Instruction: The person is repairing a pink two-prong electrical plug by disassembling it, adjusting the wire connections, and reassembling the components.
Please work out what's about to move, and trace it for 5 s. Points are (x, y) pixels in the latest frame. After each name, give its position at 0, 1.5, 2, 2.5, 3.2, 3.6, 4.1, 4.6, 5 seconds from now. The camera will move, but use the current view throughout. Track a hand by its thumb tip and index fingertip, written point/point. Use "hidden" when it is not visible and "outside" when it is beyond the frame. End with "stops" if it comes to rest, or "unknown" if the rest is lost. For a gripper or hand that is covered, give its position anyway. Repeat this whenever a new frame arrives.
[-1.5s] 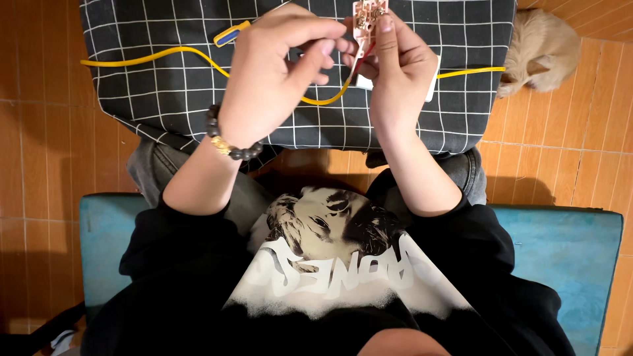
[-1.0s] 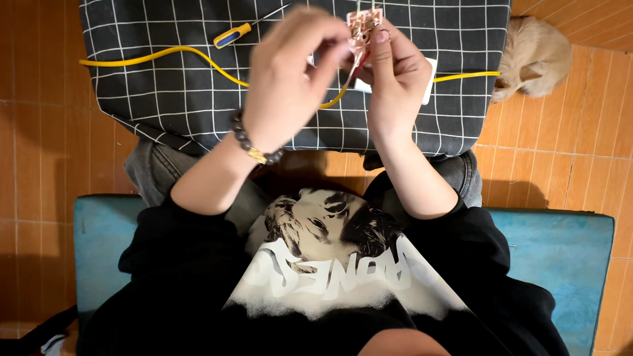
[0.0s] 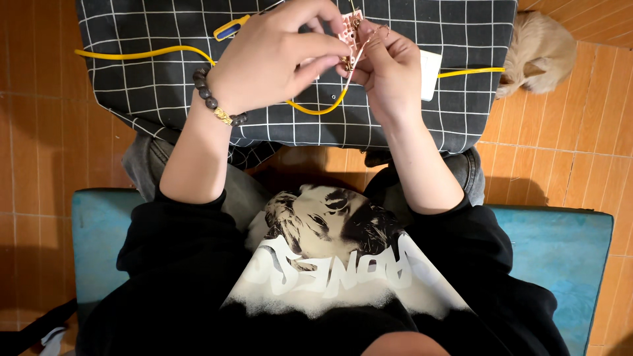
pink plug base half: (349, 36) (344, 45) (317, 77) (313, 104) (309, 116) (313, 94) (337, 48) (327, 39) (311, 77)
yellow power cable: (210, 60) (214, 68) (259, 111) (255, 121) (261, 127) (253, 120) (257, 98) (255, 103) (250, 112)
brass plug prong: (348, 61) (340, 75) (341, 47) (352, 83) (359, 104) (349, 79) (331, 22) (320, 3) (335, 49)
brass plug prong: (355, 18) (343, 19) (319, 62) hidden hidden hidden hidden hidden (316, 60)
left hand: (334, 57)/(346, 53) (329, 62)/(330, 68) (326, 36)/(338, 35) (347, 65)/(349, 74) (353, 74)/(358, 94) (339, 58)/(343, 70) (312, 10)/(328, 12) outside (330, 37)/(333, 34)
right hand: (367, 30)/(351, 28) (358, 38)/(348, 43) (328, 59)/(315, 70) (313, 85)/(309, 99) (306, 101)/(302, 114) (324, 75)/(310, 59) (353, 49)/(354, 43) (345, 45)/(331, 55) (331, 71)/(317, 91)

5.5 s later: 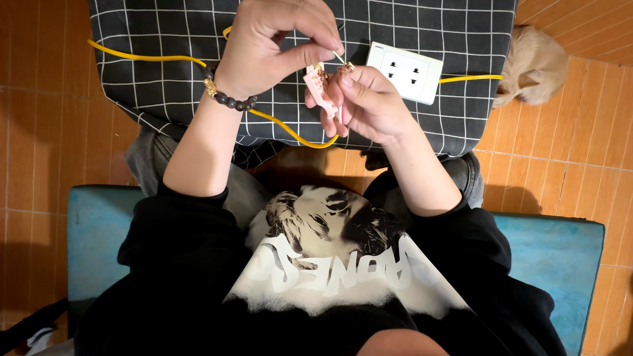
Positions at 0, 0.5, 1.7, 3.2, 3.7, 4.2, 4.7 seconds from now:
pink plug base half: (318, 87) (318, 80) (379, 19) (356, 18) (326, 87) stops
yellow power cable: (254, 112) (253, 107) (232, 70) (231, 73) (232, 72) (231, 71) (222, 87)
brass plug prong: (342, 62) (340, 59) (392, 11) (346, 34) (343, 33) (354, 24) (382, 33)
brass plug prong: (321, 72) (325, 68) hidden hidden (338, 9) (351, 9) hidden
left hand: (340, 50)/(336, 49) (338, 45)/(342, 50) (363, 77)/(360, 70) (342, 33)/(316, 29) (340, 34)/(320, 29) (347, 36)/(341, 17) (353, 43)/(359, 38)
right hand: (342, 81)/(337, 105) (344, 71)/(327, 103) (389, 39)/(360, 32) (358, 38)/(347, 16) (357, 35)/(353, 22) (361, 35)/(358, 34) (390, 33)/(383, 25)

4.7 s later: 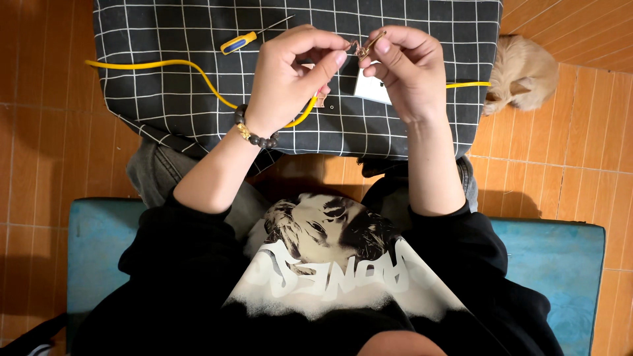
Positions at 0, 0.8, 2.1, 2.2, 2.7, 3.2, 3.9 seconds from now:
brass plug prong: (371, 44) (369, 62) (368, 58) (368, 61) (370, 68) (375, 66) (372, 78)
left hand: (343, 54)/(347, 49) (342, 64)/(346, 69) (356, 70)/(353, 67) (358, 76)/(355, 70) (354, 82)/(345, 82) (361, 81)/(347, 73) (353, 86)/(349, 89)
right hand: (378, 44)/(371, 37) (372, 58)/(364, 60) (370, 52)/(362, 58) (371, 56)/(363, 62) (377, 62)/(368, 69) (384, 57)/(371, 68) (383, 76)/(373, 80)

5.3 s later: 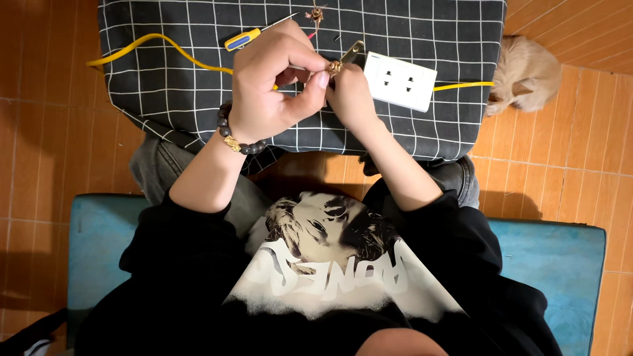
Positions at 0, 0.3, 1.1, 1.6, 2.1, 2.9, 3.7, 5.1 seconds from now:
pink plug base half: hidden hidden (352, 72) (357, 78) (361, 74) (357, 76) (336, 120) (367, 52)
yellow power cable: (213, 68) (214, 71) (231, 77) (235, 78) (236, 78) (233, 89) (201, 87) (232, 89)
brass plug prong: (345, 57) (340, 57) (387, 141) (383, 141) (382, 133) (379, 126) (366, 146) (349, 73)
brass plug prong: (315, 12) (315, 11) (371, 67) (373, 71) (380, 65) (373, 67) hidden (381, 42)
left hand: (325, 67)/(319, 72) (320, 68)/(313, 73) (367, 130)/(362, 136) (369, 134)/(354, 138) (367, 121)/(346, 133) (364, 128)/(359, 123) (328, 74)/(347, 90) (357, 98)/(365, 76)
right hand: (325, 79)/(334, 81) (332, 66)/(327, 62) (356, 86)/(352, 51) (369, 99)/(354, 60) (372, 81)/(361, 54) (363, 84)/(354, 75) (344, 120)/(332, 99) (372, 58)/(369, 40)

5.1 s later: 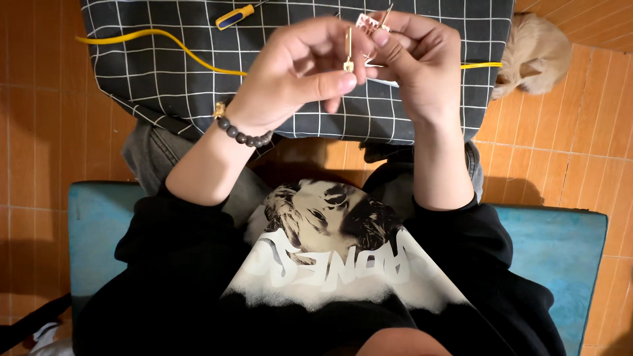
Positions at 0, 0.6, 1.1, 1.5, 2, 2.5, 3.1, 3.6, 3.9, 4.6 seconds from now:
pink plug base half: (370, 30) (371, 34) (354, 64) (347, 74) (354, 78) (355, 87) (356, 99) (357, 90) (395, 35) (388, 22)
yellow power cable: (224, 71) (228, 63) (206, 71) (191, 63) (231, 92) (235, 98) (238, 111) (236, 100) (207, 66) (232, 89)
brass plug prong: (349, 53) (360, 73) (339, 62) (339, 61) (347, 58) (349, 72) (348, 82) (385, 31) outside outside
brass plug prong: (385, 18) (390, 14) (370, 36) (362, 45) (370, 47) (368, 54) (365, 68) (370, 46) outside outside
left hand: (358, 80)/(367, 56) (363, 80)/(366, 66) (339, 66)/(335, 54) (332, 50)/(336, 30) (343, 48)/(348, 54) (349, 59)/(355, 61) (348, 70)/(355, 72) (357, 50)/(363, 40) (321, 80)/(327, 79) (328, 110)/(338, 76)
right hand: (375, 36)/(372, 17) (379, 34)/(376, 13) (363, 60)/(358, 35) (353, 72)/(348, 43) (362, 74)/(354, 46) (365, 83)/(357, 57) (364, 90)/(396, 51) (366, 74)/(352, 70) (418, 23)/(413, 2) (414, 7)/outside

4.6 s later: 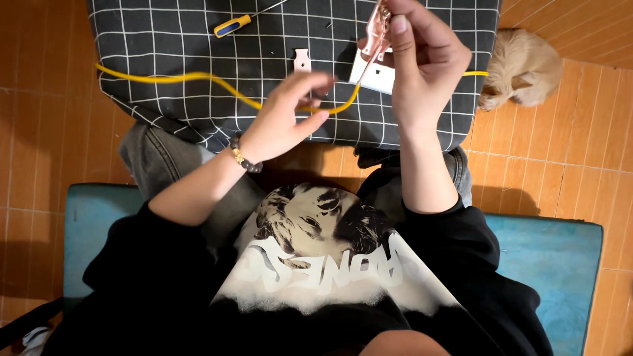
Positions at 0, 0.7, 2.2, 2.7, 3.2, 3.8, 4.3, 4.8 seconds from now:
pink plug base half: (376, 32) (376, 32) (359, 45) (359, 44) (360, 43) (363, 45) (365, 44) (369, 45)
pink plug cover half: (302, 60) (302, 60) (302, 60) (302, 60) (302, 60) (303, 66) (312, 11) (350, 43)
yellow power cable: (232, 91) (234, 87) (230, 54) (232, 57) (233, 86) (248, 96) (254, 95) (225, 84)
brass plug prong: (381, 10) hidden (365, 10) (366, 13) (364, 12) (369, 11) (377, 6) (377, 4)
brass plug prong: (412, 5) (408, 5) (380, 6) (381, 8) (379, 7) (385, 6) (393, 4) (396, 2)
left hand: (324, 114)/(333, 82) (374, 53)/(366, 25) (347, 58)/(356, 30) (354, 75)/(344, 69) (343, 86)/(344, 82) (279, 61)/(314, 64) (309, 26)/(300, 32) (360, 62)/(363, 39)
right hand: (399, 19)/outside (395, 29)/(390, 13) (373, 27)/(362, 20) (372, 30)/(362, 24) (374, 27)/(364, 19) (379, 29)/(370, 19) (383, 33)/(374, 20) (377, 38)/(384, 14)

